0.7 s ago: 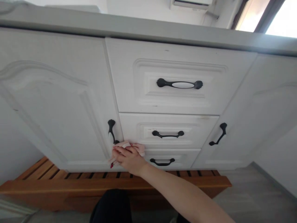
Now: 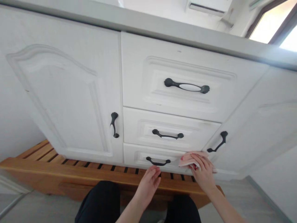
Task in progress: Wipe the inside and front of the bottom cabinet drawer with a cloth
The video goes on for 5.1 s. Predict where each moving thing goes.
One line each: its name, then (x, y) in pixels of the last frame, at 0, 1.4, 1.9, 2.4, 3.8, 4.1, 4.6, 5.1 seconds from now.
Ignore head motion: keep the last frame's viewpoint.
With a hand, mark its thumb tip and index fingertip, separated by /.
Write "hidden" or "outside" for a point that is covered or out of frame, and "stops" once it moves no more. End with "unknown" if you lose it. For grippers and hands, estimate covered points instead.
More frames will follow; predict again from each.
pink and red patterned cloth: (193, 159) (178, 211) (135, 146) (111, 206) (175, 179) (171, 154) (152, 158) (132, 163)
white drawer with black handle: (158, 158) hidden hidden (154, 198) (152, 201) (153, 202) (153, 203) (153, 204)
right hand: (191, 164)/(188, 162) outside (135, 146)/(133, 144) (117, 215)/(104, 215) (180, 186)/(178, 189) (175, 160)/(173, 162) unknown

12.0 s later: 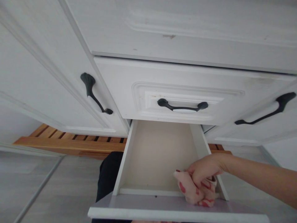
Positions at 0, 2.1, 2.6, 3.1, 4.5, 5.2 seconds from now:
pink and red patterned cloth: (197, 189) hidden hidden (231, 151) (184, 131) (129, 122)
white drawer with black handle: (167, 177) (170, 168) (169, 135) (170, 134) (167, 133) (167, 133)
left hand: (167, 198)/(172, 197) (161, 198)/(167, 199) (163, 137)/(166, 139) (163, 133)/(167, 135) unknown

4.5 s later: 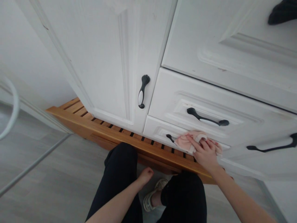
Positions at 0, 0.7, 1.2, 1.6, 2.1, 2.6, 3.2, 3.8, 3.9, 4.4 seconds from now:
pink and red patterned cloth: (195, 141) (154, 119) (150, 137) (148, 133) (166, 139) (199, 151) (160, 127) (146, 136) (141, 135) (175, 151)
right hand: (196, 148)/(190, 147) (153, 130)/(147, 122) (148, 144)/(144, 142) (145, 147)/(142, 144) (169, 148)/(168, 147) (198, 157)/(197, 155) (158, 135)/(157, 129) (142, 141)/(140, 140) (141, 140)/(137, 138) (178, 154)/(171, 150)

